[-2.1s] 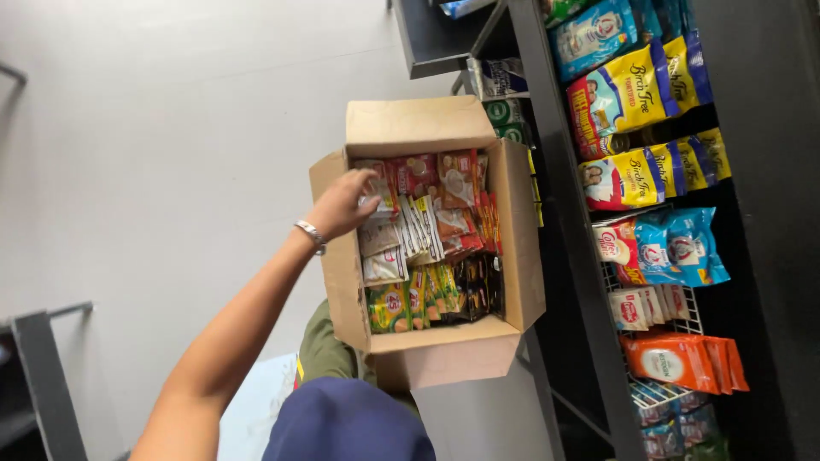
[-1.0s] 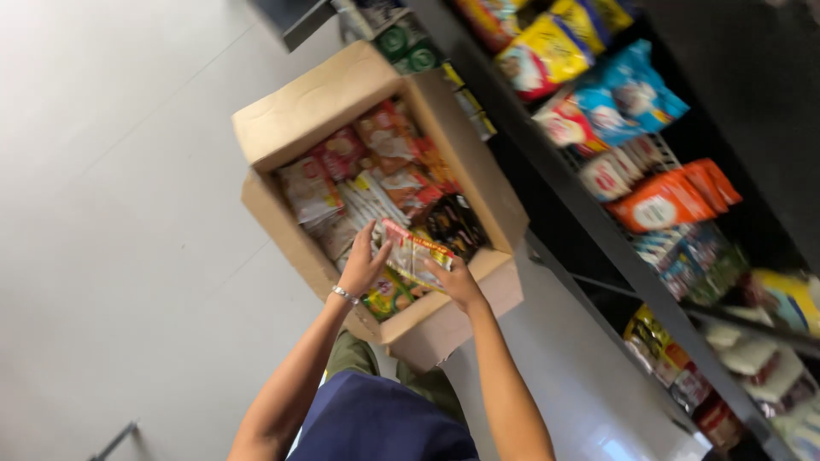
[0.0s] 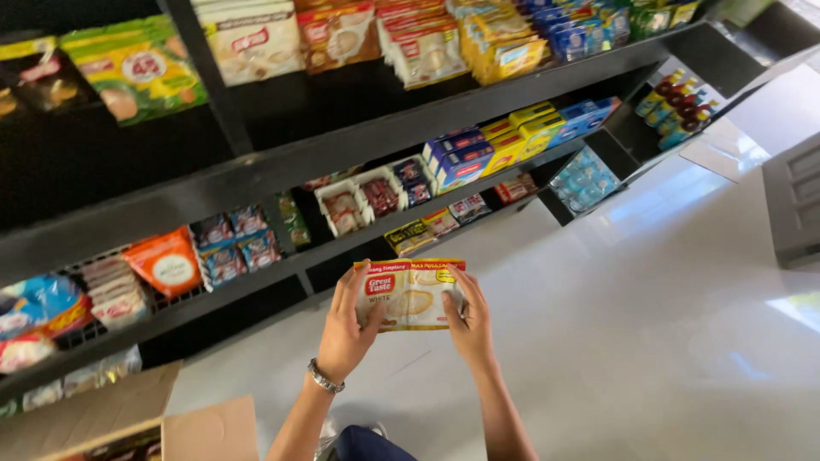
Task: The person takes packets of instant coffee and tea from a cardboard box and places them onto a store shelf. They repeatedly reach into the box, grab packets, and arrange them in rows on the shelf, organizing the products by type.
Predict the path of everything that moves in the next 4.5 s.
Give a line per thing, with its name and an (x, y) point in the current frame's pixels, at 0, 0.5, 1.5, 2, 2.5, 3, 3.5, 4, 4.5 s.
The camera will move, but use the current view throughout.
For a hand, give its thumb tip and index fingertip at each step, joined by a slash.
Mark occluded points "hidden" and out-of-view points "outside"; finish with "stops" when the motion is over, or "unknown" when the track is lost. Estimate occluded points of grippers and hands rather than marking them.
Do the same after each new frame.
Great Taste White coffee packet: (410, 295) (448, 168) (460, 46) (439, 47) (429, 57) (429, 55) (435, 74) stops
left hand: (374, 299)/(363, 264) (422, 190)/(409, 132) (441, 48)/(431, 12) (427, 62)/(414, 11) (430, 74)/(393, 48) (425, 75)/(389, 56) (356, 258)/(336, 252) outside outside
right hand: (444, 295)/(450, 267) (471, 180)/(493, 135) (484, 45)/(492, 1) (452, 68)/(459, 19) (433, 89)/(441, 50) (430, 79)/(435, 47) (374, 215)/(351, 195) outside outside

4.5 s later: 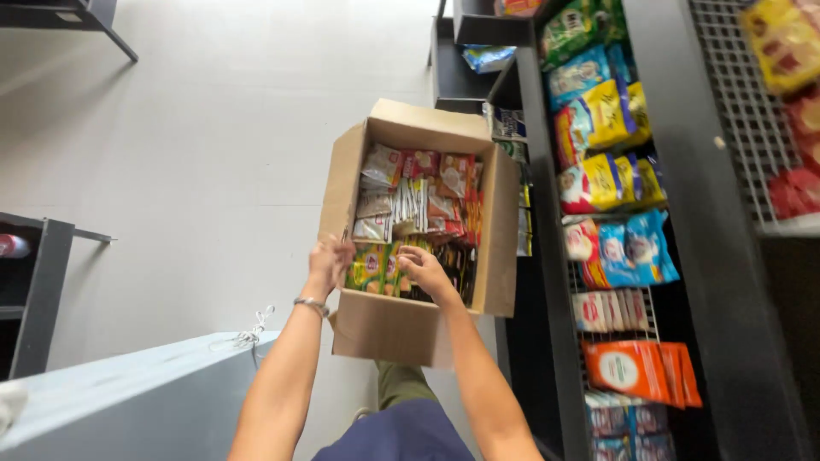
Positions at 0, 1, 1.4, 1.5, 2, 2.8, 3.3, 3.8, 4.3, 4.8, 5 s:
Great Taste White coffee packet: (382, 166) (379, 155) (399, 155) (406, 158) (471, 293) outside outside outside outside outside outside
left hand: (348, 249)/(350, 243) (365, 210)/(366, 210) (374, 212)/(375, 210) (377, 211)/(377, 208) (456, 255)/(467, 234) outside outside outside outside outside outside
right hand: (399, 259)/(398, 248) (388, 177)/(391, 173) (399, 179)/(409, 163) (407, 177)/(417, 162) (503, 310)/(502, 300) outside outside outside outside outside outside

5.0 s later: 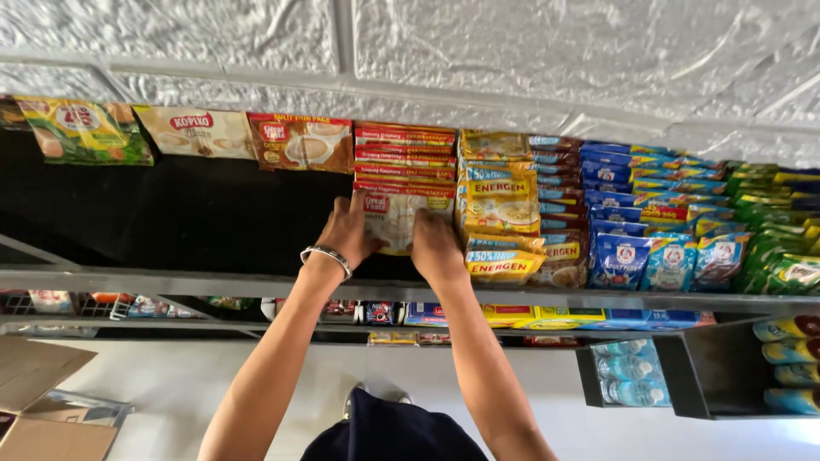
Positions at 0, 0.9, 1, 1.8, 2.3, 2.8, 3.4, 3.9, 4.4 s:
Great Taste White coffee packet: outside outside outside outside outside outside outside outside (6, 427)
left hand: (381, 243)/(361, 189) (268, 307)/(237, 253) (145, 389)/(112, 346) outside outside outside outside outside outside
right hand: (422, 237)/(420, 223) (270, 279)/(279, 264) (145, 348)/(152, 332) outside outside outside outside outside (68, 434)/(91, 384)

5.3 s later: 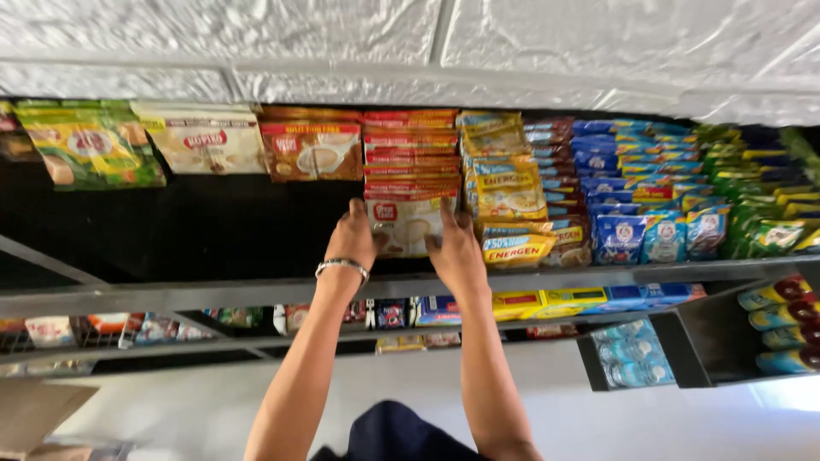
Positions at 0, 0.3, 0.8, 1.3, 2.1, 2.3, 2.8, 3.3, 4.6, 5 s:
left hand: (385, 234)/(361, 210) (388, 241)/(364, 217) (390, 242)/(366, 214) (385, 243)/(364, 208) outside outside outside outside outside outside
right hand: (428, 238)/(445, 195) (421, 237)/(441, 203) (413, 250)/(429, 234) (412, 245)/(424, 227) outside outside outside outside outside outside

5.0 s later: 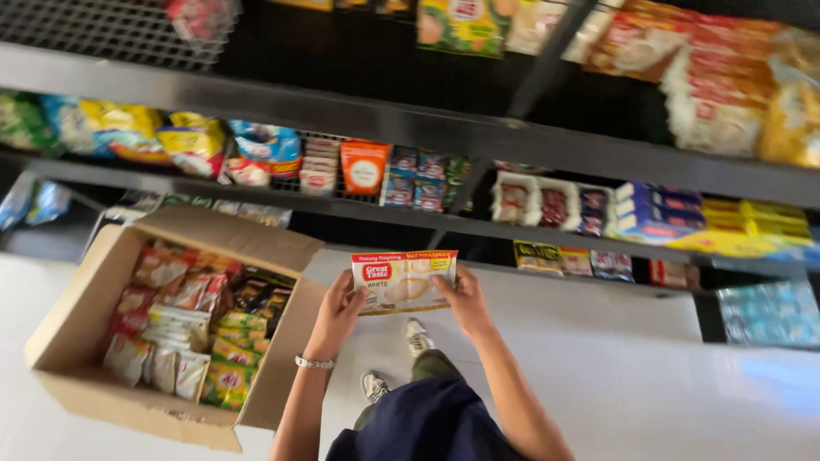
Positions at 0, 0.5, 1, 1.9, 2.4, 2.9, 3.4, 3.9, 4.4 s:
Great Taste White coffee packet: (404, 282) (583, 251) (759, 128) (694, 135) (719, 131) (712, 132) stops
left hand: (363, 286)/(366, 278) (571, 247)/(564, 228) (751, 125)/(745, 102) (692, 136)/(683, 110) (727, 129)/(716, 97) (499, 240)/(488, 226) (261, 435)/(250, 432) (137, 414)/(122, 418) (121, 380)/(119, 380)
right hand: (435, 280)/(433, 268) (637, 261)/(651, 241) outside (731, 136)/(742, 121) (752, 118)/(759, 116) (523, 233)/(514, 221) (315, 368)/(308, 361) (185, 356)/(180, 351) (142, 347)/(138, 334)

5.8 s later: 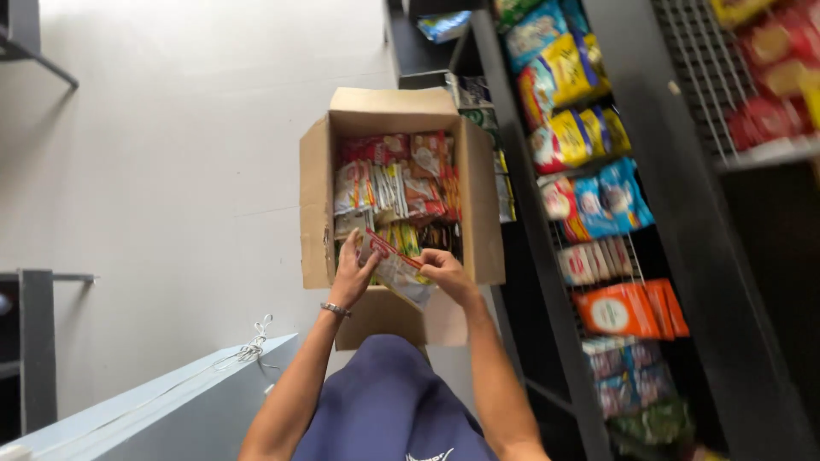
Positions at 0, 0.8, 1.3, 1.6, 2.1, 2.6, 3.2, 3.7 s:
Great Taste White coffee packet: (395, 268) outside outside outside outside outside outside outside
left hand: (378, 255)/(363, 233) outside outside outside outside outside outside outside
right hand: (421, 269)/(423, 271) outside outside outside outside outside outside outside

